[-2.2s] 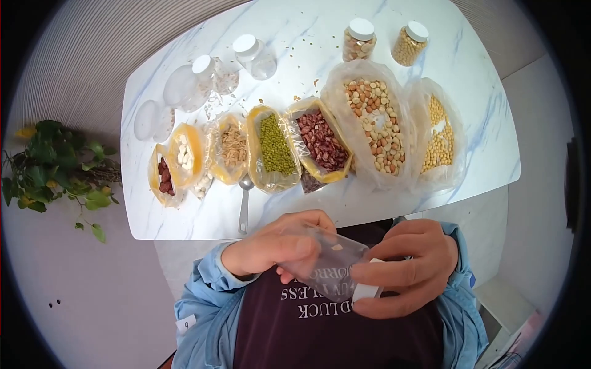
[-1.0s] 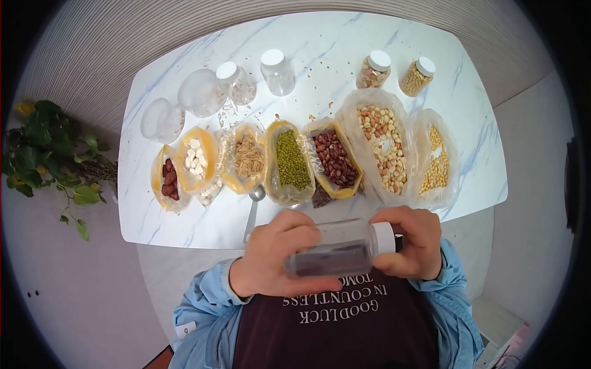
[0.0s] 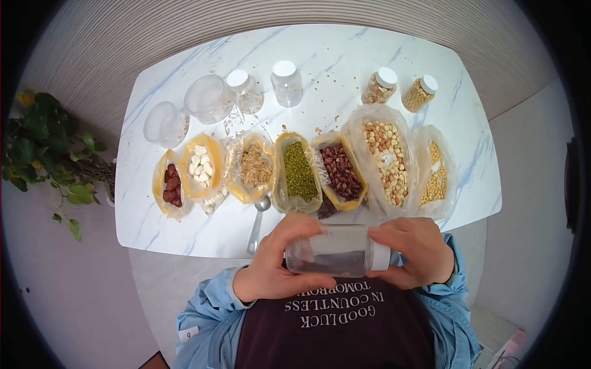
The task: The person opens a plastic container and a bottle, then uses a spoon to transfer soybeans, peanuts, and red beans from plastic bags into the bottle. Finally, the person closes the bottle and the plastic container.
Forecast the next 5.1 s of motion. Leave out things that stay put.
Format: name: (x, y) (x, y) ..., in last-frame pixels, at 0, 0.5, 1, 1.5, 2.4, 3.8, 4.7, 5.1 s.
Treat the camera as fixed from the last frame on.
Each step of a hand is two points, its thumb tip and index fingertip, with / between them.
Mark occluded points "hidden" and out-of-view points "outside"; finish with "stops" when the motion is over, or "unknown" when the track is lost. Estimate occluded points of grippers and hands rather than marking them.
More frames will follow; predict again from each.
clear plastic bottle: (334, 250) (358, 94) (327, 85) (334, 83) stops
white bottle cap: (380, 253) (383, 94) (330, 66) (337, 67) stops
clear plastic peanut bottle: (379, 88) (379, 88) (379, 88) (379, 88) (379, 88) (379, 88) (388, 83) (362, 241)
white bottle cap: (387, 77) (387, 77) (387, 77) (387, 77) (387, 77) (387, 77) (409, 83) (396, 248)
left hand: (330, 285)/(319, 227) (305, 257)/(293, 207) (294, 255)/(288, 220) (301, 255)/(297, 226) (317, 245)/(317, 220) (329, 245)/(325, 205) (327, 249)/(324, 218) (355, 275)/(356, 219)
right hand: (369, 272)/(369, 229) (380, 115)/(379, 73) (330, 80)/(332, 60) (362, 167)/(363, 156) (363, 203)/(361, 201) (387, 165)/(382, 159) (401, 97)/(409, 74) (381, 267)/(394, 225)

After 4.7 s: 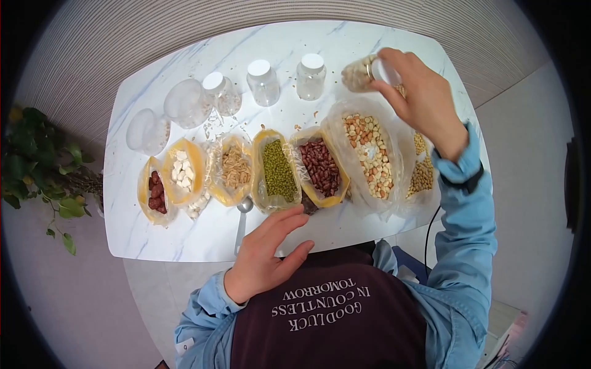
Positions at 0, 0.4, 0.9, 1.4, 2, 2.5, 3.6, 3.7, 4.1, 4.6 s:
clear plastic peanut bottle: (364, 74) (346, 237) (354, 249) (364, 272) (365, 260) (336, 215) (338, 160) (335, 157) (332, 148) (333, 140)
white bottle cap: (385, 72) (380, 243) (393, 249) (408, 269) (410, 249) (464, 219) (471, 222) stops
left hand: (310, 247)/(304, 216) (341, 272)/(335, 215) (354, 274)/(352, 230) (356, 301)/(365, 248) (358, 292)/(365, 240) (343, 254)/(334, 192) (348, 182)/(327, 138) (347, 182)/(326, 139) (351, 174)/(326, 133) (351, 162)/(324, 117)
right hand: (377, 87)/(384, 63) (365, 263)/(374, 219) (364, 262)/(384, 234) (386, 284)/(392, 253) (391, 270)/(396, 230) (464, 238)/(459, 194) (475, 238)/(463, 200) stops

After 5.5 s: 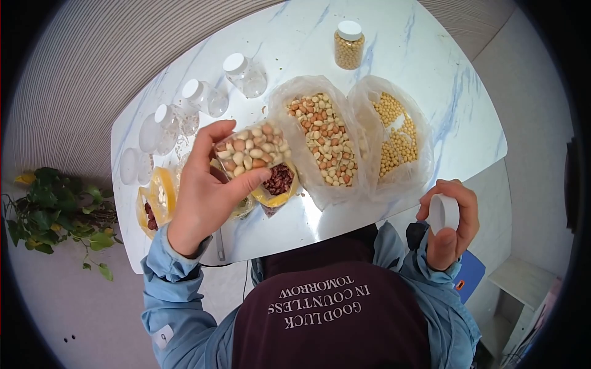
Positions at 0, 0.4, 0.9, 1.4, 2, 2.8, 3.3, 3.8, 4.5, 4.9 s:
clear plastic peanut bottle: (253, 149) (262, 145) (277, 146) (268, 118) (277, 139) (270, 123) (284, 141) (288, 138) (283, 115) (301, 146)
left hand: (265, 171)/(233, 126) (270, 173)/(238, 130) (281, 175)/(254, 127) (274, 150)/(245, 98) (280, 168)/(261, 110) (274, 156)/(253, 93) (285, 175)/(271, 112) (288, 171)/(278, 102) (283, 142)/(271, 73) (292, 173)/(295, 102)

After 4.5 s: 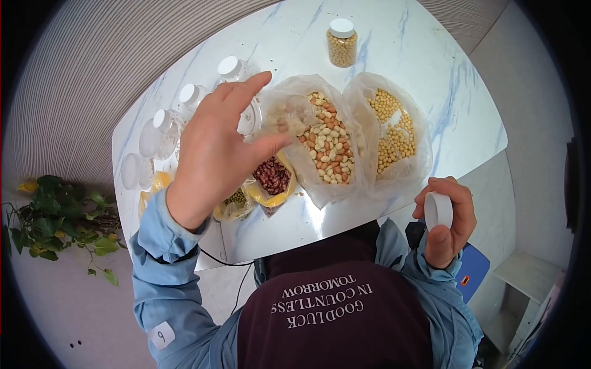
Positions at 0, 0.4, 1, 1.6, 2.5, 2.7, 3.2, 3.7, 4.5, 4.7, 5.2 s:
clear plastic peanut bottle: (275, 115) (294, 145) (296, 144) (303, 144) (312, 151) (297, 129) (293, 140) (306, 161) (307, 154) (314, 177) (309, 247)
white bottle cap: (438, 211) (437, 212) (438, 212) (435, 212) (434, 212) (433, 213) (430, 220) (426, 222) (422, 221) (406, 213) (364, 250)
left hand: (276, 142)/(261, 75) (287, 173)/(285, 102) (292, 177)/(287, 113) (294, 172)/(313, 109) (295, 184)/(319, 133) (290, 157)/(270, 90) (285, 168)/(258, 100) (289, 191)/(307, 142) (293, 181)/(307, 129) (304, 209)/(286, 142) (289, 260)/(287, 207)
right hand: (437, 235)/(431, 176) (436, 236)/(431, 177) (434, 235)/(431, 176) (433, 235)/(429, 177) (431, 234)/(428, 177) (432, 236)/(427, 179) (431, 245)/(420, 188) (425, 244)/(416, 192) (413, 240)/(414, 192) (379, 238)/(401, 189) (350, 271)/(341, 268)

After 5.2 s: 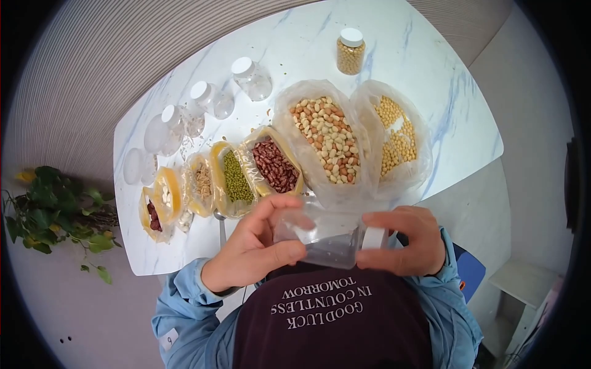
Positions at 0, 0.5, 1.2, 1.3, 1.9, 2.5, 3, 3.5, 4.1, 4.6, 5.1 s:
clear plastic peanut bottle: (322, 239) (302, 281) (280, 253) (279, 255) (264, 256) (248, 247) (269, 35) (290, 59) stops
white bottle cap: (374, 242) (338, 299) (309, 250) (310, 243) (278, 257) (262, 248) (284, 18) (285, 39) stops
clear plastic soybean bottle: (350, 54) (350, 54) (350, 54) (350, 54) (350, 54) (350, 54) (350, 54) (350, 54) (350, 56) (352, 44) (308, 241)
white bottle cap: (351, 37) (351, 37) (351, 37) (351, 37) (351, 37) (351, 37) hidden hidden hidden hidden (315, 256)
left hand: (304, 250)/(300, 202) (284, 233)/(308, 276) (270, 281)/(248, 249) (275, 277)/(249, 265) (231, 269)/(243, 236) (248, 269)/(210, 252) (219, 248)/(179, 219) (215, 245)/(185, 223) (220, 246)/(195, 224) (224, 254)/(203, 234) (290, 292)/(264, 247)
right hand: (359, 264)/(354, 258) (342, 302)/(320, 332) (296, 277)/(287, 227) (295, 271)/(289, 222) (283, 293)/(257, 235) (267, 275)/(242, 222) (279, 45)/(271, 9) (282, 52)/(284, 35) (327, 37)/(346, 22) (340, 33)/(356, 21) (297, 271)/(302, 232)

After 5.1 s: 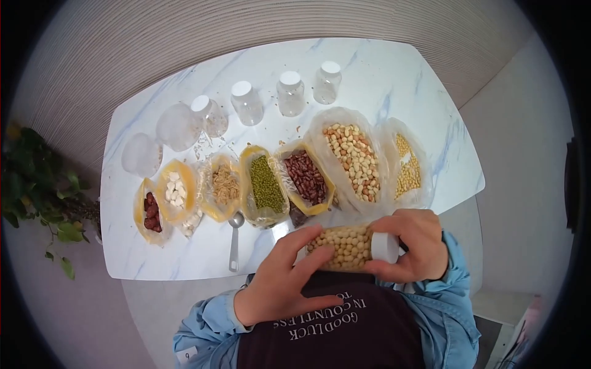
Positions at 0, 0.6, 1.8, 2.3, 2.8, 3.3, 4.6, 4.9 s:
clear plastic soybean bottle: (344, 248) (353, 285) (402, 181) (395, 154) (401, 159) (399, 162) (401, 149) (405, 145)
white bottle cap: (384, 247) (388, 278) (484, 226) (477, 220) (476, 220) (474, 218) (471, 221) (470, 220)
left hand: (335, 295)/(327, 246) (358, 310)/(361, 257) (415, 210)/(398, 174) (396, 178)/(390, 147) (401, 181)/(395, 147) (395, 182)/(394, 144) (394, 172)/(394, 128) (396, 163)/(402, 123)
right hand: (362, 266)/(376, 227) (382, 290)/(379, 259) (488, 241)/(492, 209) (482, 231)/(481, 203) (481, 231)/(479, 203) (479, 227)/(477, 200) (475, 230)/(474, 204) (475, 230)/(473, 204)

